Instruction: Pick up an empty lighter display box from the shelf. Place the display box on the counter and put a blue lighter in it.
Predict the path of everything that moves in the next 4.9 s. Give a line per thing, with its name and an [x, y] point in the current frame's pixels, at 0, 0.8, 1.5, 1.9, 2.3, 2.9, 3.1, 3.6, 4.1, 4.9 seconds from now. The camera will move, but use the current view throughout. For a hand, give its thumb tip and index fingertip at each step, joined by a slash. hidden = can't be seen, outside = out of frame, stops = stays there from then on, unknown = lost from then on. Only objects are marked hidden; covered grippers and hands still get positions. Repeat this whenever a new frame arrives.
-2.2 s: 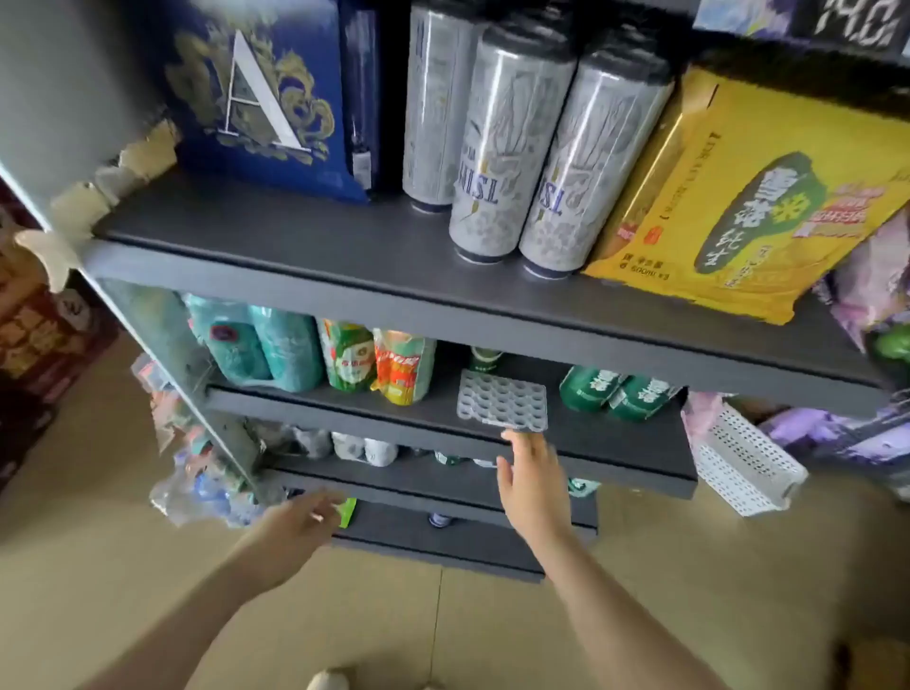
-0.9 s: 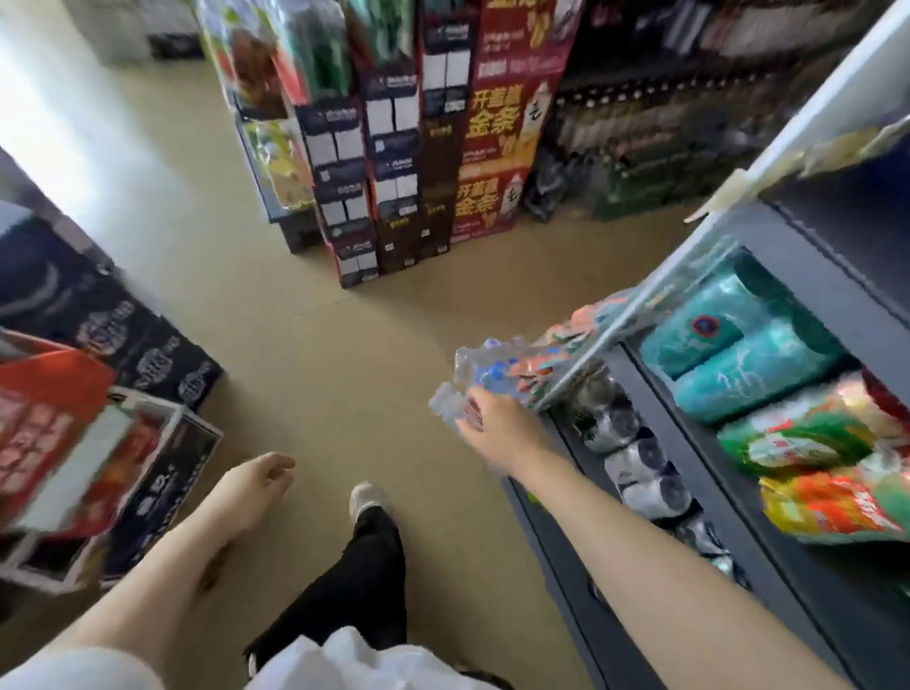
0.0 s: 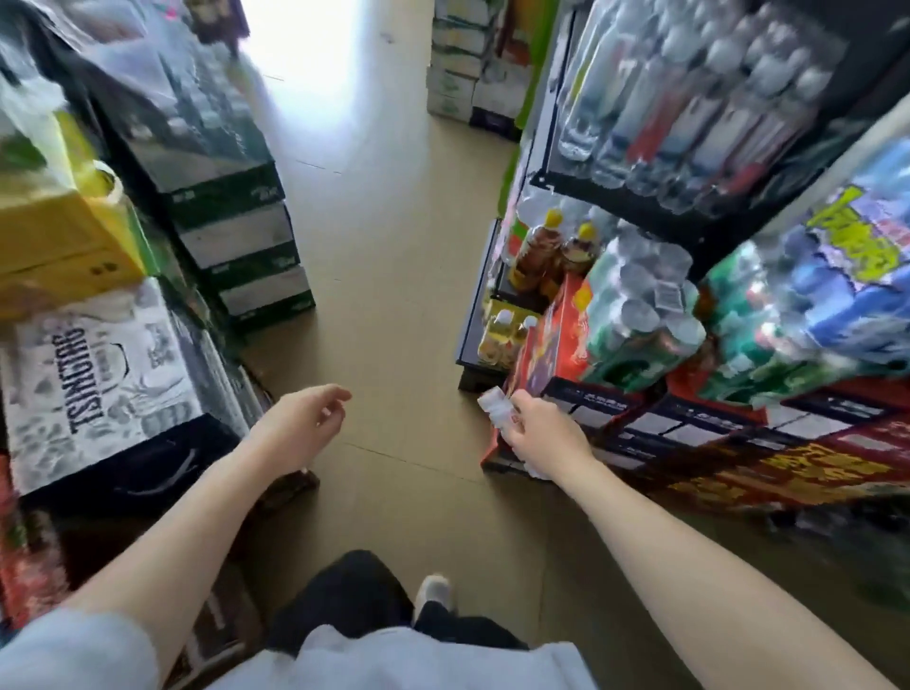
white plastic lighter tray with oval holes: [499, 408] [412, 86] outside outside outside outside outside outside outside outside
left hand: [340, 411]/[351, 394] [319, 67]/[322, 61] [258, 1]/[258, 5] outside outside outside outside outside outside outside
right hand: [507, 415]/[513, 414] [420, 95]/[423, 93] outside outside outside outside outside outside outside outside

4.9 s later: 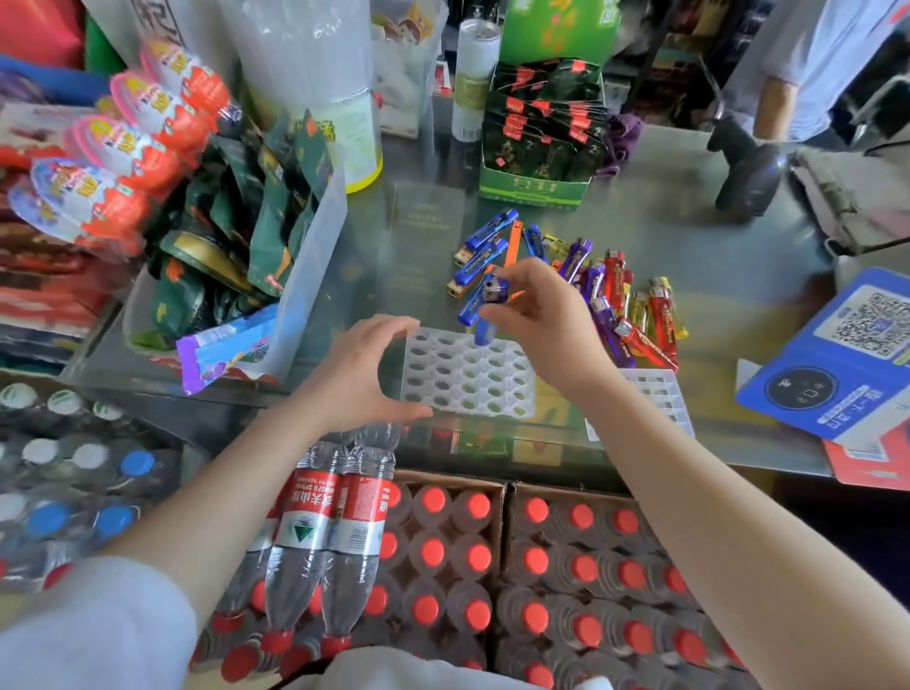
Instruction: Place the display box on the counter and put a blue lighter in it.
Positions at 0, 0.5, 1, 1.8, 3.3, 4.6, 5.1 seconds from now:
white plastic lighter tray with oval holes: [468, 374] [472, 383] [461, 356] [464, 355] [457, 354] [443, 373] [457, 354]
blue lighter: [489, 309] [438, 319] [417, 303] stops
blue lighter: [472, 303] [472, 303] [472, 303] [454, 308] [415, 317] stops
blue lighter: [481, 262] [481, 262] [481, 262] [481, 262] [463, 250] [424, 342] [420, 336]
left hand: [435, 411]/[420, 320] [434, 417]/[422, 332] [421, 394]/[411, 312] [420, 391]/[411, 315] [408, 383]/[409, 305] [427, 402]/[409, 324] [416, 387]/[408, 311]
right hand: [483, 309]/[494, 290] [434, 315]/[448, 303] [445, 312]/[441, 280] [469, 308]/[458, 286] [480, 241]/[479, 236] [417, 356]/[422, 337] [433, 299]/[447, 284]

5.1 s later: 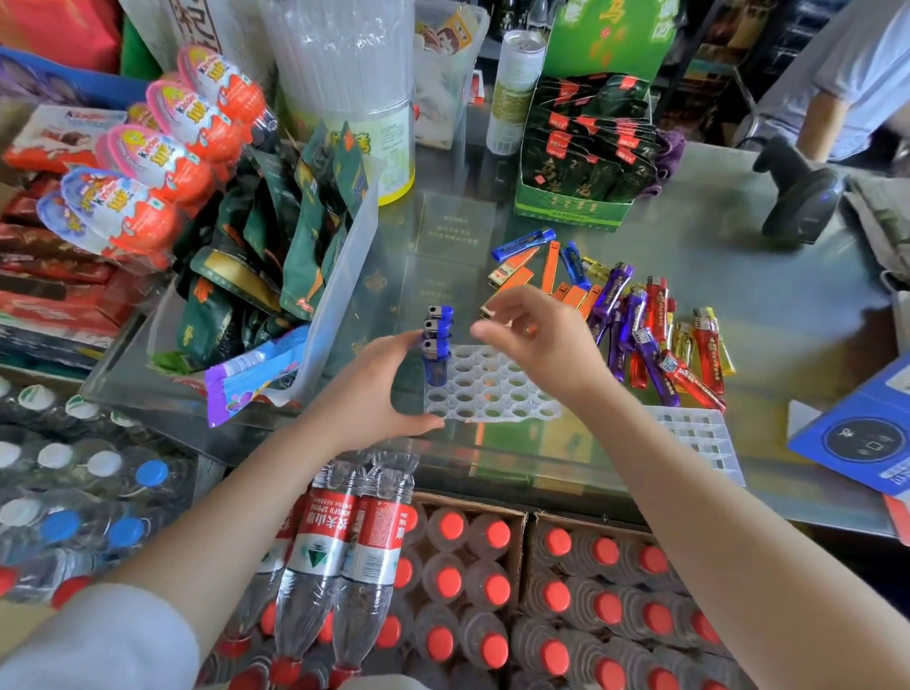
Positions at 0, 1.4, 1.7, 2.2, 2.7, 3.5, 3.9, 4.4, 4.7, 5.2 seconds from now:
white plastic lighter tray with oval holes: [491, 384] [478, 393] [481, 392] [488, 387] [486, 392] [521, 384] [521, 383] [521, 385] [509, 383] [511, 387]
blue lighter: [523, 243] [499, 388] [483, 386] [466, 378] stops
blue lighter: [573, 265] [573, 265] [573, 265] [573, 265] [573, 265] [573, 265] [564, 251] [568, 243] [513, 390] [476, 408]
left hand: [446, 418]/[440, 335] [450, 439]/[428, 352] [448, 443]/[427, 354] [447, 441]/[429, 350] [450, 436]/[441, 346] [465, 417]/[465, 333] [466, 417]/[468, 331] [465, 417]/[468, 331] [465, 430]/[452, 345] [465, 438]/[458, 356]
right hand: [470, 327]/[484, 309] [480, 402]/[480, 393] [465, 397]/[471, 402] [446, 391]/[469, 403] [480, 393]/[486, 368] [567, 270]/[576, 284] [563, 265]/[580, 266] [548, 269]/[559, 262] [499, 408]/[500, 394] [472, 415]/[488, 406]

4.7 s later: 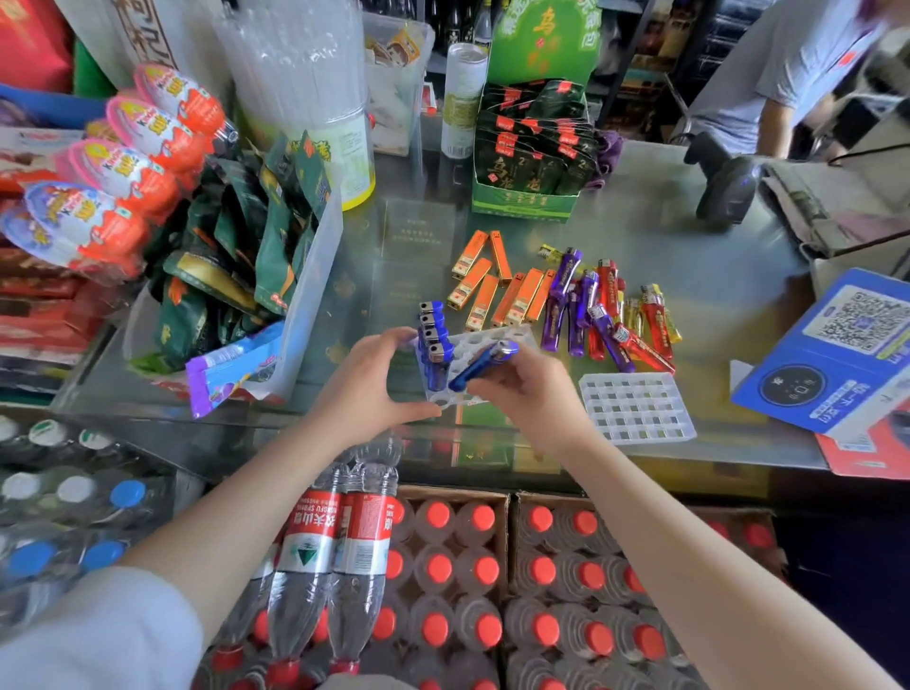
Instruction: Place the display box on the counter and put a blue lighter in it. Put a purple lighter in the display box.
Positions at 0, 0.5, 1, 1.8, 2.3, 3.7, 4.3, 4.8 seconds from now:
white plastic lighter tray with oval holes: [479, 363] [481, 366] [486, 376] [507, 385] [500, 400] [506, 379] [489, 394] [488, 387]
blue lighter: [482, 366] [449, 386] stops
purple lighter: [610, 339] [610, 339] [595, 333] [566, 321] [491, 340] [478, 320] stops
purple lighter: [553, 323] [553, 323] [553, 323] [553, 323] [553, 323] [560, 303] [479, 343] [477, 338]
left hand: [441, 410]/[423, 332] [442, 417]/[430, 341] [445, 410]/[436, 337] [458, 413]/[459, 340] [457, 428]/[453, 352] [453, 412]/[453, 341] [446, 417]/[440, 348] [449, 416]/[444, 346]
right hand: [472, 385]/[471, 372] [447, 394]/[462, 386] [534, 337]/[527, 328] [555, 321]/[567, 301] [475, 343]/[501, 326] [553, 299]/[558, 287] [470, 361]/[474, 349] [469, 358]/[483, 342]

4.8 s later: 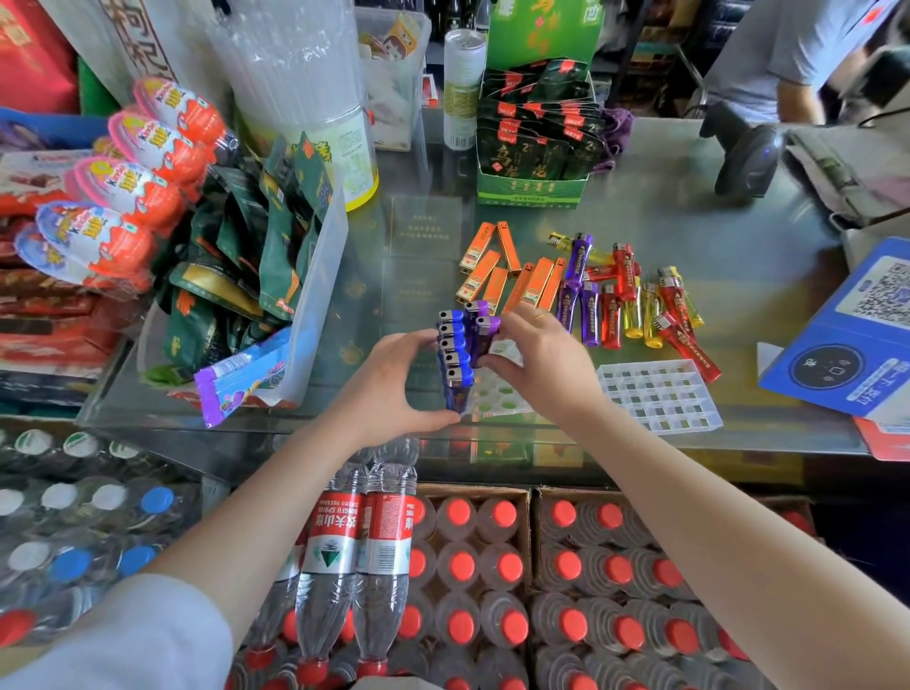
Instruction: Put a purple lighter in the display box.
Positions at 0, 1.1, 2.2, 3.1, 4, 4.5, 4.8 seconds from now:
purple lighter: [590, 314] [559, 315] [485, 359] [480, 338] stops
purple lighter: [567, 306] [567, 306] [567, 306] [573, 304] [488, 376] stops
right hand: [480, 354]/[493, 337] [531, 320]/[541, 312] [488, 368]/[501, 352] [563, 319]/[567, 315] [483, 381]/[504, 373] [488, 378]/[511, 368] [498, 375]/[499, 370]

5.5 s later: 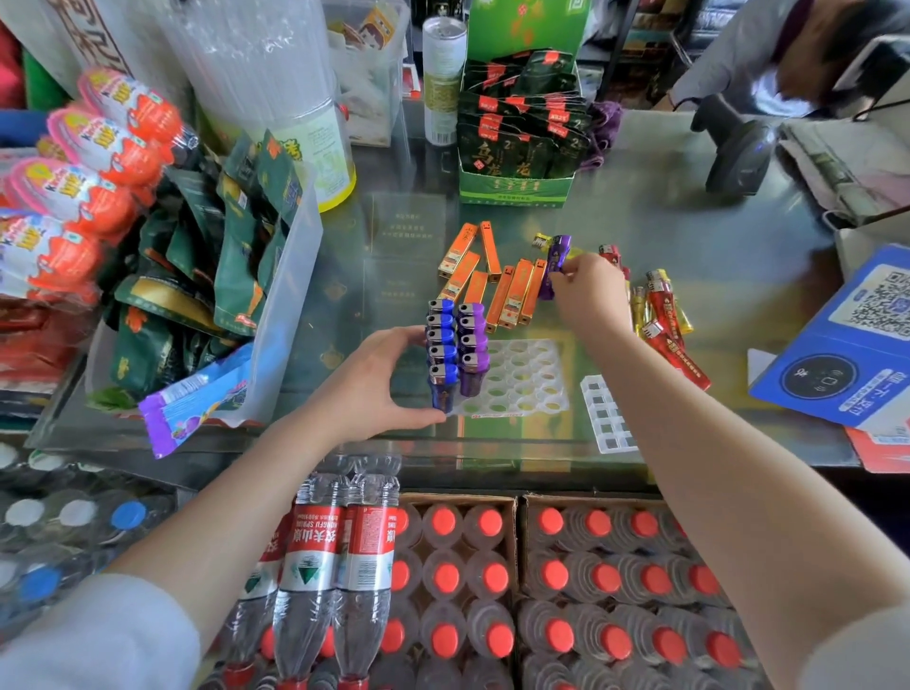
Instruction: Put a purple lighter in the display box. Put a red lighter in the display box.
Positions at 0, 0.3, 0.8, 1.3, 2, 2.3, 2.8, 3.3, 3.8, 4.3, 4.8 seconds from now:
white plastic lighter tray with oval holes: [505, 378] [506, 378] [474, 385] [464, 386] [478, 381] [481, 377] [481, 390] [475, 397] [478, 395] [498, 389] [497, 390]
purple lighter: [555, 265] [556, 259] [484, 394] [452, 404] [453, 388] stops
red lighter: [602, 336] [602, 336] [602, 336] [602, 336] [602, 336] [599, 312] [522, 323] [472, 343] [471, 341] [496, 337] [496, 337]
red lighter: [680, 359] [680, 359] [680, 359] [680, 359] [680, 359] [680, 359] [680, 359] [680, 359] [680, 359] [666, 344] [618, 321]
left hand: [446, 414]/[440, 332] [446, 414]/[440, 336] [427, 434]/[411, 352] [421, 438]/[400, 355] [432, 414]/[425, 342] [447, 413]/[436, 326] [437, 424]/[421, 335] [430, 432]/[418, 343] [431, 428]/[411, 331] [456, 419]/[446, 333] [455, 418]/[444, 338]
right hand: [563, 275]/[561, 284] [550, 283]/[554, 284] [473, 412]/[465, 406] [445, 413]/[458, 397] [558, 347]/[558, 337] [612, 323]/[618, 319] [508, 335]/[519, 323] [469, 352]/[478, 343] [488, 356]/[490, 332] [671, 347]/[672, 327] [601, 319]/[611, 303]

